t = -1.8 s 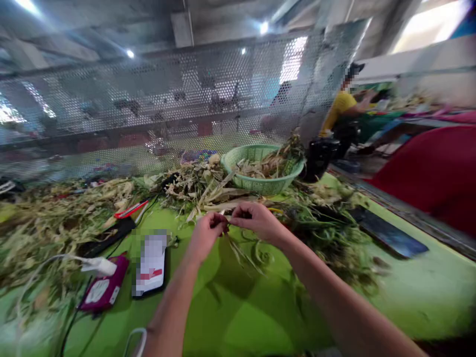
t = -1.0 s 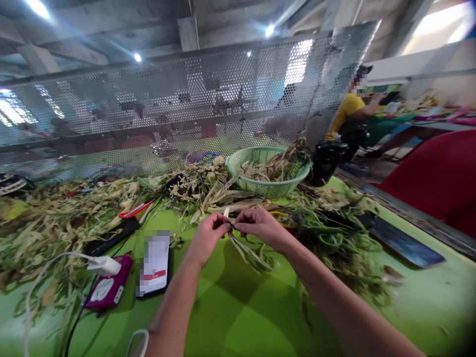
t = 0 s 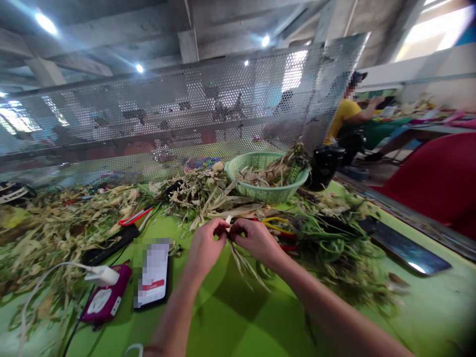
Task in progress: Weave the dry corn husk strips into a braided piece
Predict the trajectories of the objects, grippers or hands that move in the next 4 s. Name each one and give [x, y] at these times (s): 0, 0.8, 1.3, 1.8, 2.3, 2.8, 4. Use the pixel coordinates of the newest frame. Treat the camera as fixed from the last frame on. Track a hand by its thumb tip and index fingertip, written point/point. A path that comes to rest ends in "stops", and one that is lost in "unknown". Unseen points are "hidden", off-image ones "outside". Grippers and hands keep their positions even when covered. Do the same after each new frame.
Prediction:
right hand: [234, 236]/[232, 237] [232, 231]/[232, 231] [240, 230]/[239, 231] [236, 227]/[238, 227] [234, 228]/[236, 228] [234, 229]/[236, 229] [234, 231]/[235, 232]

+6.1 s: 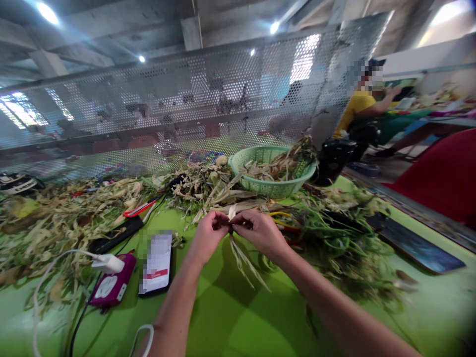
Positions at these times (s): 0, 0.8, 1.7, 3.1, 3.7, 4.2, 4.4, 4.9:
bundle of dry corn husk strips: [233, 237] [235, 237] [234, 229] [238, 235] [237, 237] [235, 235] [236, 234] [229, 227]
left hand: [231, 227]/[227, 220] [233, 227]/[228, 220] [226, 228]/[228, 222] [233, 221]/[231, 227] [238, 225]/[236, 229] [230, 219]/[228, 223] [229, 218]/[227, 224] [226, 217]/[225, 224]
right hand: [236, 227]/[231, 226] [239, 227]/[237, 228] [248, 217]/[255, 224] [245, 221]/[247, 226] [244, 222]/[246, 227] [244, 222]/[246, 228] [243, 221]/[247, 226] [245, 214]/[245, 219]

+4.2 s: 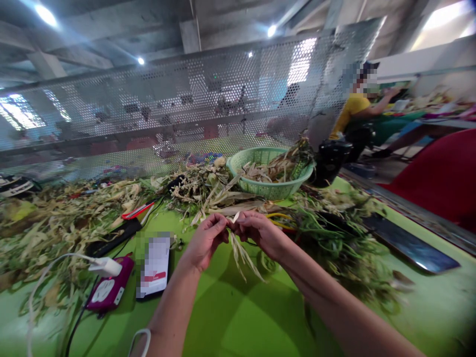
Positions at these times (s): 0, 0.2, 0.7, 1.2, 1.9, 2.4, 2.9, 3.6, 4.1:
bundle of dry corn husk strips: [234, 237] [234, 236] [227, 229] [235, 222] [233, 223] [224, 214] [231, 224] [220, 217] [215, 208]
scissors with red and yellow handles: [279, 220] [279, 220] [279, 220] [279, 220] [279, 220] [279, 220] [279, 220] [279, 220] [258, 230]
left hand: [228, 221]/[226, 225] [227, 220]/[225, 226] [225, 219]/[223, 226] [227, 220]/[228, 222] [234, 229]/[234, 230] [226, 221]/[226, 220] [221, 215]/[226, 223] [225, 222]/[224, 226] [218, 220]/[219, 223]
right hand: [242, 224]/[244, 229] [241, 222]/[245, 228] [243, 215]/[244, 221] [236, 218]/[234, 219] [234, 220]/[239, 222] [231, 223]/[235, 226] [235, 226]/[233, 229] [234, 223]/[237, 226] [249, 209]/[249, 214]

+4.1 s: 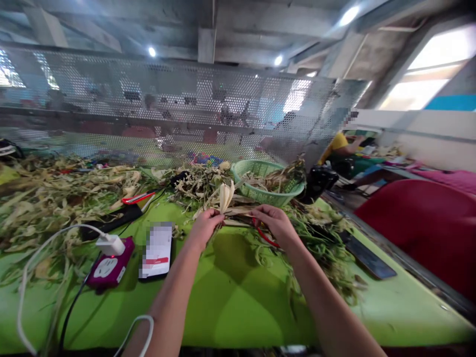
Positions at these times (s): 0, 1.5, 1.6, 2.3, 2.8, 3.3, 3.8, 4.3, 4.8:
bundle of dry corn husk strips: [224, 204] [212, 198] stops
scissors with red and yellow handles: [262, 228] [292, 185] [300, 183] [276, 232] [251, 248] [249, 239] [244, 235] stops
left hand: [226, 215]/[225, 219] [215, 206]/[219, 204] [214, 206]/[217, 203] [215, 206]/[216, 203] [216, 205]/[216, 202] [217, 206]/[216, 203] [219, 208]/[216, 206] stops
right hand: [254, 209]/[252, 215] [292, 193]/[295, 175] [297, 190]/[300, 172] [276, 236]/[263, 216] [248, 252]/[245, 235] [245, 241]/[244, 230] [239, 239]/[239, 228] [242, 240]/[240, 226] [245, 242]/[242, 229]

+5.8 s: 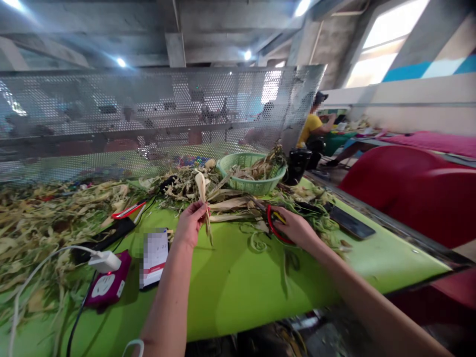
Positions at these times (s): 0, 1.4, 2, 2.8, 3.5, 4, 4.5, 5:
bundle of dry corn husk strips: [204, 200] [232, 200] [231, 197] [230, 206] [239, 211] [231, 203] [243, 208] [236, 210]
scissors with red and yellow handles: [272, 219] [287, 218] stops
left hand: [208, 205]/[205, 204] [229, 209]/[230, 216] [226, 208]/[226, 209] [230, 210]/[232, 215] [235, 218]/[237, 220] [233, 209]/[235, 208] [242, 216]/[240, 212] [235, 213]/[240, 218]
right hand: [275, 222]/[271, 208] [241, 202]/[240, 206] [248, 198]/[242, 200] [233, 223]/[229, 226] [240, 209]/[240, 212] [242, 205]/[239, 204] [241, 206]/[240, 211] [241, 208]/[243, 214]

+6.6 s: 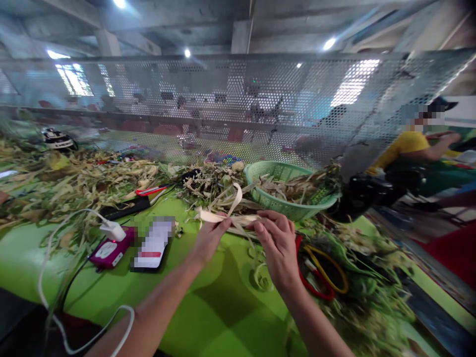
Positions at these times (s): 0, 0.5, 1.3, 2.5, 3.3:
bundle of dry corn husk strips: [229, 217] [232, 220] [239, 233] [236, 225] [250, 220]
left hand: [232, 218]/[233, 228] [234, 220]/[236, 225] [239, 234]/[236, 239] [233, 219]/[233, 230] [247, 230]/[252, 232]
right hand: [258, 225]/[252, 230] [232, 240]/[234, 249] [258, 230]/[238, 233] [246, 239]/[229, 232] [250, 227]/[250, 229]

